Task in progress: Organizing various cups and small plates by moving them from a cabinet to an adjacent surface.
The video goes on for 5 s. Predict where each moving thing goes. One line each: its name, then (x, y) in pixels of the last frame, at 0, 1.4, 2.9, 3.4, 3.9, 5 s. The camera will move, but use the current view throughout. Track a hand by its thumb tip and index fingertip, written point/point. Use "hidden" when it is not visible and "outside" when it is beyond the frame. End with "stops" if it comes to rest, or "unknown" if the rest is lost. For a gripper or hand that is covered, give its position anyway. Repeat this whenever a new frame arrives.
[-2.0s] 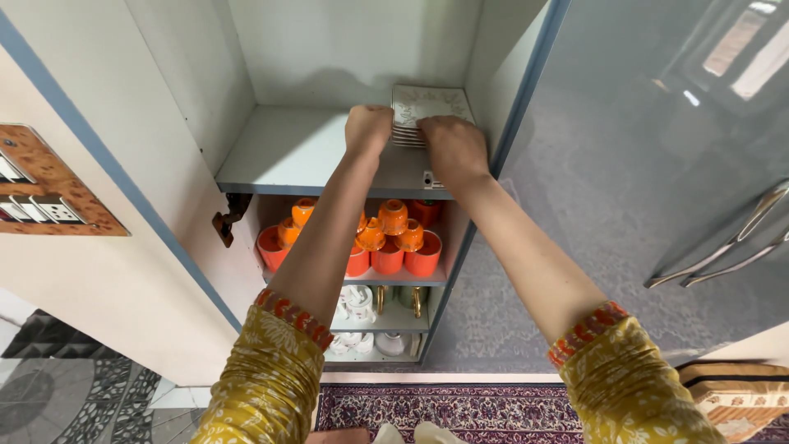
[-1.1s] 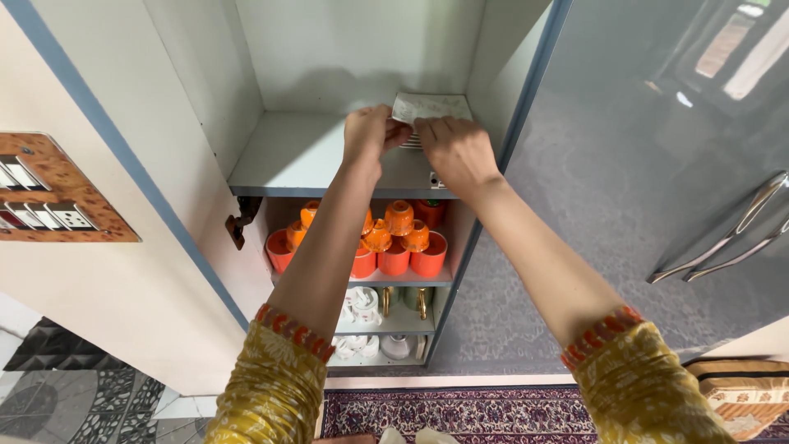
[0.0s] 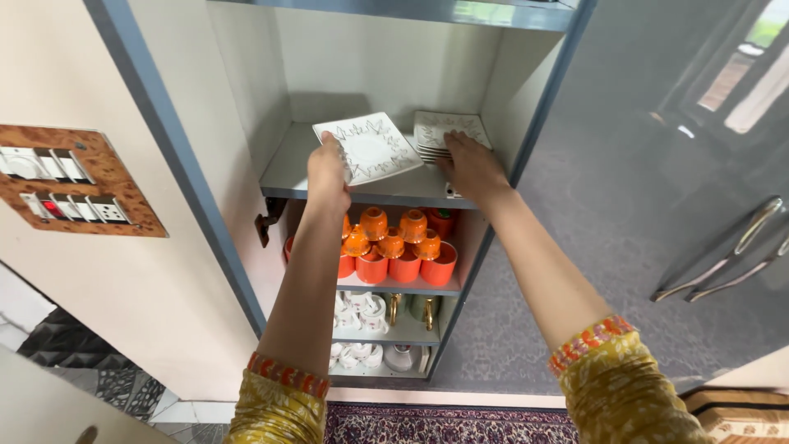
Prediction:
white square plate with leaf pattern: (367, 148) (348, 144) hidden hidden hidden hidden
white square plate with leaf pattern: (450, 131) (374, 167) outside outside hidden hidden
left hand: (324, 132)/(347, 143) (312, 139)/(337, 143) (386, 360)/(389, 328) outside outside outside
right hand: (438, 158)/(446, 131) (401, 202)/(382, 183) (497, 385)/(503, 335) outside outside outside

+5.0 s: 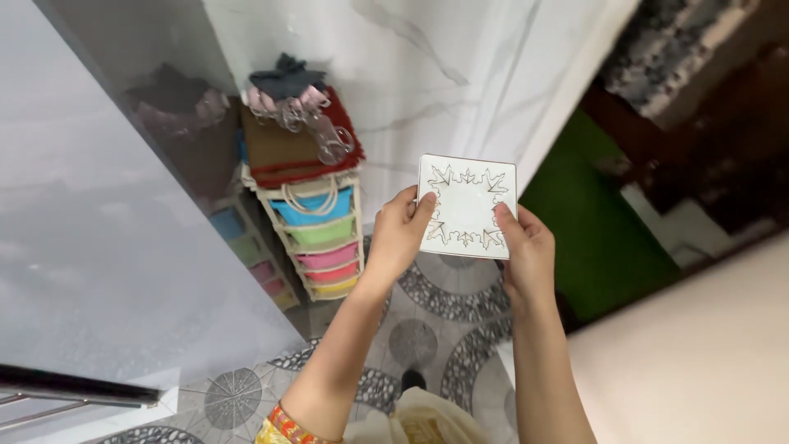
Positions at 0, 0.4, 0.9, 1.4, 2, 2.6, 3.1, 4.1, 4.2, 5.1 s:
white square plate with leaf pattern: (467, 207) (417, 137) (325, 133) (319, 138) (319, 143) (283, 119) hidden hidden hidden hidden
left hand: (433, 195)/(433, 192) (387, 142)/(384, 143) (299, 144)/(296, 146) (295, 151)/(295, 151) (300, 154)/(292, 150) (328, 120)/(328, 113) (498, 231)/(499, 227) outside outside unknown
right hand: (502, 206)/(491, 196) (450, 149)/(445, 141) (346, 141)/(345, 137) (334, 147)/(341, 146) (346, 162)/(349, 158) (376, 150)/(368, 144) (558, 323)/(559, 315) outside outside unknown

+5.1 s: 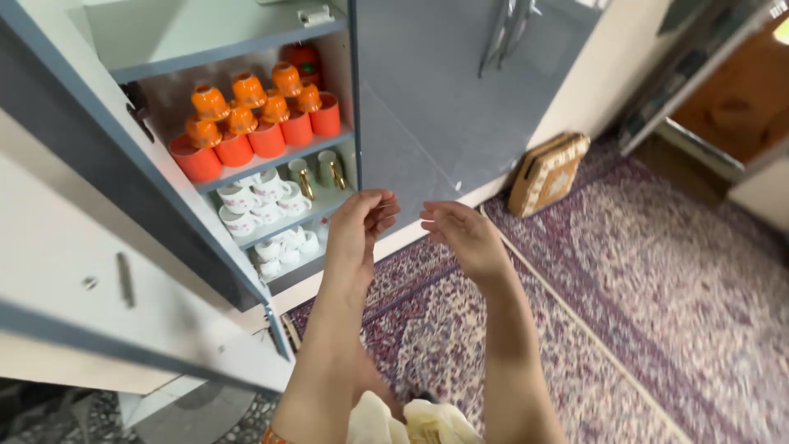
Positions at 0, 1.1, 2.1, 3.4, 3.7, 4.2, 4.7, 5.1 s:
left hand: (371, 196)/(383, 195) outside outside outside outside outside outside outside
right hand: (438, 210)/(428, 204) outside outside outside outside outside (283, 9)/outside (282, 28)/outside

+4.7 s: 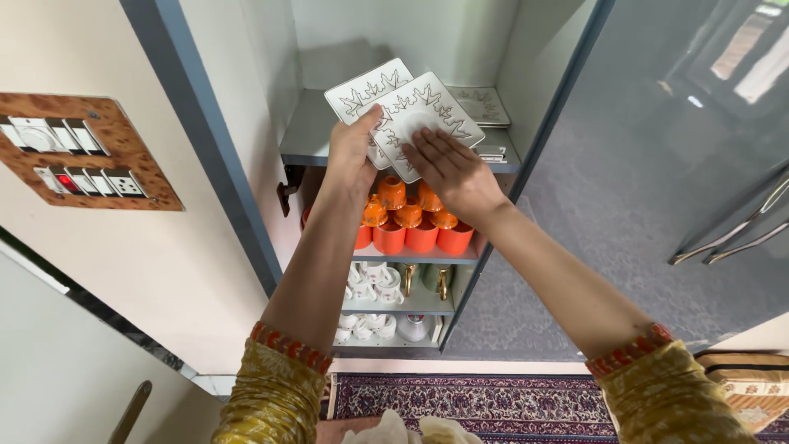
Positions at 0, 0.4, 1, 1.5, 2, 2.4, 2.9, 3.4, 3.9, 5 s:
white square plate with leaf pattern: (375, 109) (367, 114) (383, 159) (410, 371) outside hidden hidden outside outside outside
white square plate with leaf pattern: (423, 127) (413, 131) (427, 200) (531, 368) outside outside outside outside outside outside
left hand: (377, 106)/(381, 97) (369, 111)/(375, 105) (384, 169)/(385, 158) (373, 359)/(401, 326) outside unknown
right hand: (431, 170)/(409, 144) (419, 189)/(406, 148) (455, 205)/(449, 190) (577, 391)/(558, 342) outside outside outside outside outside outside

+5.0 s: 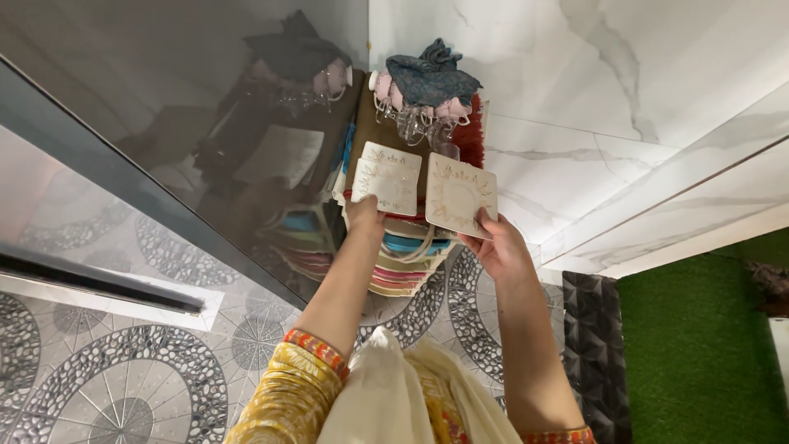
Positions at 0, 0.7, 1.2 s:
white square plate with leaf pattern: (461, 196) (432, 205) (424, 206)
left hand: (376, 198)/(359, 188) (371, 196)/(354, 199) (373, 192)/(356, 205)
right hand: (484, 209)/(472, 205) (455, 211)/(447, 208) (446, 212)/(437, 211)

